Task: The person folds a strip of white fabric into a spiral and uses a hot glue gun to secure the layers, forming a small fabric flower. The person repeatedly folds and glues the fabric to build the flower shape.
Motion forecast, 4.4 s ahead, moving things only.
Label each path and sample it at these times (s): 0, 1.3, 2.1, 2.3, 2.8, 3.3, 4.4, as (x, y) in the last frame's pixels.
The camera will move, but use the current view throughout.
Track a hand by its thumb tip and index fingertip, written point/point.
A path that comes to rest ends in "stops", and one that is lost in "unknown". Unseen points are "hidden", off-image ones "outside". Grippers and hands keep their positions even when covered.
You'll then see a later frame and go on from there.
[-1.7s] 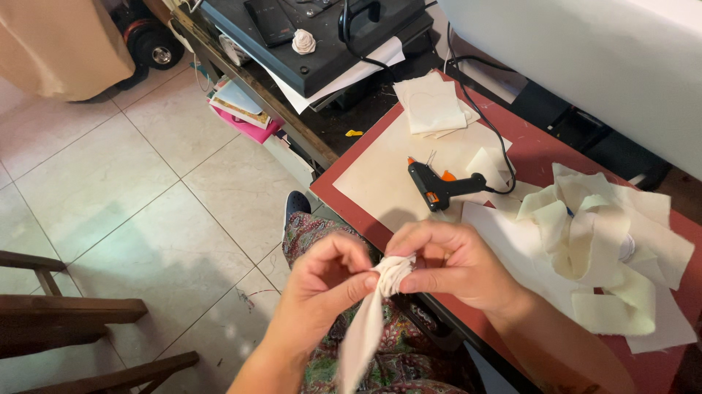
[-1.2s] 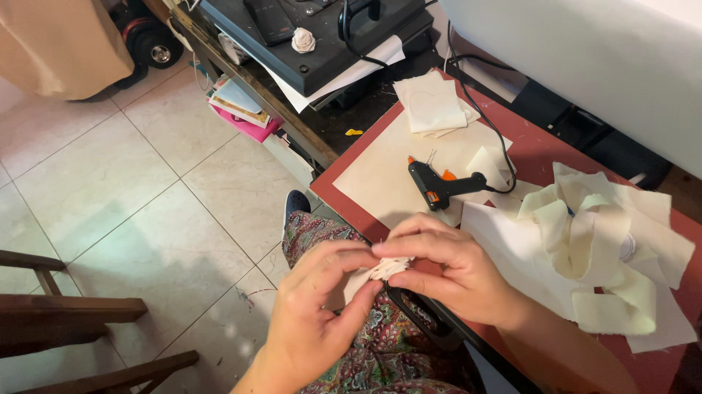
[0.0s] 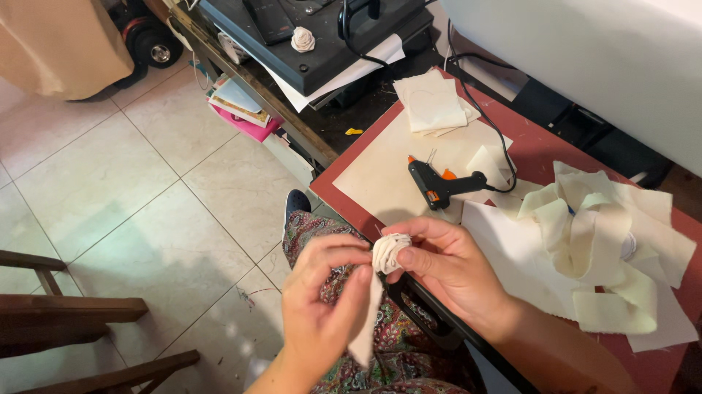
left hand: (366, 266)/(370, 261) (345, 255)/(351, 284) (405, 294)/(372, 254) (383, 277)/(373, 255) (354, 266)/(363, 267) (372, 271)/(369, 260) (360, 265)/(371, 275)
right hand: (397, 256)/(385, 233) (398, 264)/(395, 243) (402, 260)/(407, 237) (391, 273)/(392, 228) (402, 270)/(396, 244) (400, 279)/(401, 251) (409, 254)/(399, 237)

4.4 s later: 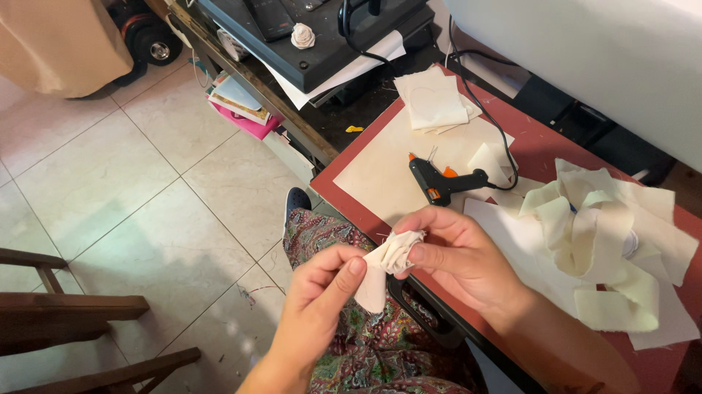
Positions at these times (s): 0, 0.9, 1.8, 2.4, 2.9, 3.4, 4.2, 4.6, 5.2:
white fabric strip rolled into a flower: (395, 255) (389, 248) (394, 255) (387, 254) (391, 266) (391, 271) (398, 253) (387, 261) (368, 272)
left hand: (361, 263)/(372, 273) (386, 265)/(373, 249) (365, 262)/(360, 255) (386, 270)/(372, 256) (363, 271)/(373, 263) (367, 272)/(368, 282) (376, 268)/(379, 247) (366, 263)/(378, 252) (357, 270)/(361, 260)
right hand: (410, 252)/(400, 235) (395, 259)/(413, 241) (408, 253)/(393, 235) (390, 270)/(401, 245) (395, 279)/(383, 251) (399, 279)/(385, 254) (392, 270)/(411, 246) (399, 275)/(397, 274) (378, 286)/(380, 288)

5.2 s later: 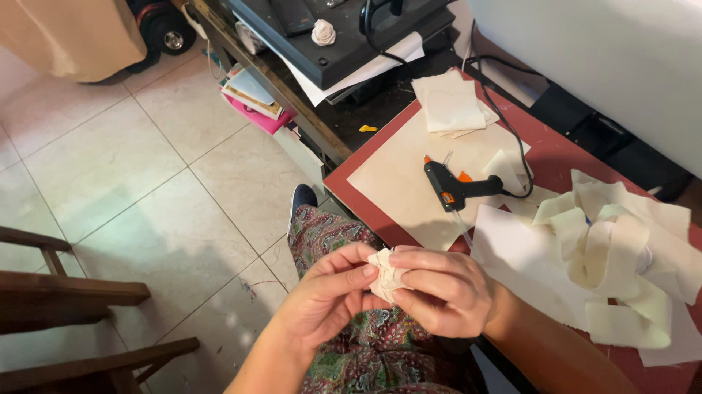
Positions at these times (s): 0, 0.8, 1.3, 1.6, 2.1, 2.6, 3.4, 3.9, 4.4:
white fabric strip rolled into a flower: (385, 275) (361, 247) (385, 224) (395, 226) (430, 232) (422, 221) (421, 221) (418, 222) (414, 223)
black and orange hot glue gun: (451, 186) (451, 186) (450, 188) (462, 185) (456, 216) (468, 198) (481, 204) (465, 217) (456, 219)
left hand: (373, 271)/(377, 262) (352, 251)/(344, 250) (374, 226)/(367, 225) (388, 225)/(382, 222) (432, 228)/(424, 225) (426, 223)/(421, 220) (414, 216)/(414, 213) (410, 221)/(409, 211) (411, 221)/(409, 212)
right hand: (396, 289)/(399, 291) (379, 262)/(370, 250) (488, 199)/(456, 171) (478, 208)/(467, 168) (439, 229)/(449, 215) (448, 213)/(456, 213) (470, 220)/(477, 220) (457, 231)/(476, 237) (443, 230)/(467, 230)

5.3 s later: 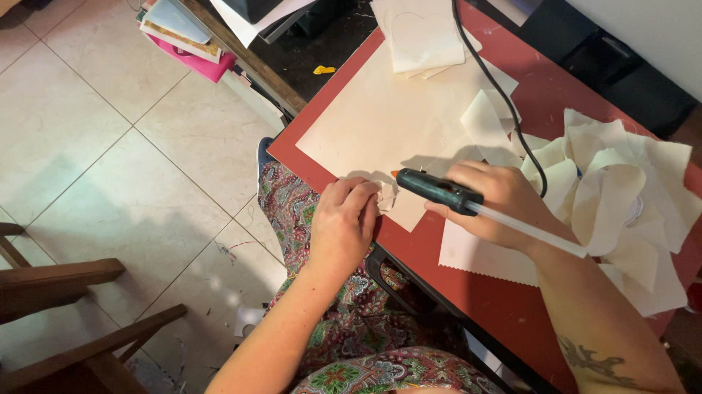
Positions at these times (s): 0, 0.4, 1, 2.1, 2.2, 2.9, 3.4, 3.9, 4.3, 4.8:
black and orange hot glue gun: (440, 192) (438, 196) (429, 209) (427, 206) (429, 206) (419, 209) (428, 205) (429, 210) stops
left hand: (373, 195)/(377, 189) (383, 204)/(378, 186) (386, 205)/(381, 186) (382, 206)/(378, 187) (384, 207)/(378, 187) (382, 207)/(377, 187) (385, 214)/(376, 185) stops
right hand: (435, 203)/(452, 195) (432, 214)/(462, 208) (423, 224)/(451, 214) (419, 218)/(454, 213) (419, 218)/(457, 214) (411, 222)/(443, 214) (419, 221)/(452, 212) (419, 225)/(455, 215) (415, 224)/(453, 215) (414, 227)/(448, 216)

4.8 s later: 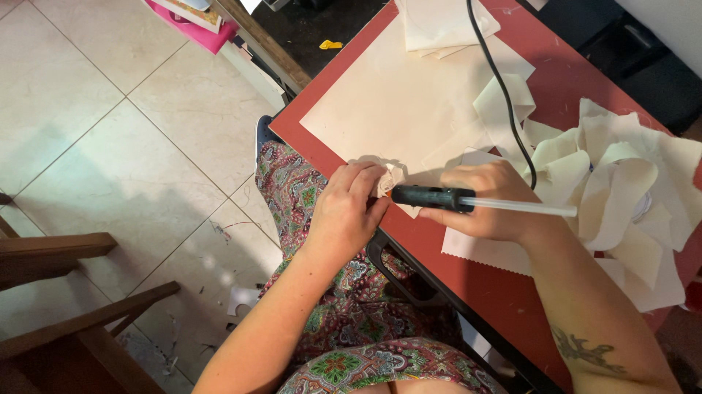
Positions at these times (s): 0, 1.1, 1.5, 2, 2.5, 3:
black and orange hot glue gun: (433, 197) (442, 197) (442, 197) (441, 194) (447, 188) (446, 187)
right hand: (422, 212)/(459, 202) (435, 210)/(469, 201) (434, 209)/(468, 201) (434, 209)/(467, 198) (438, 204)/(475, 195) (437, 203)/(473, 193)

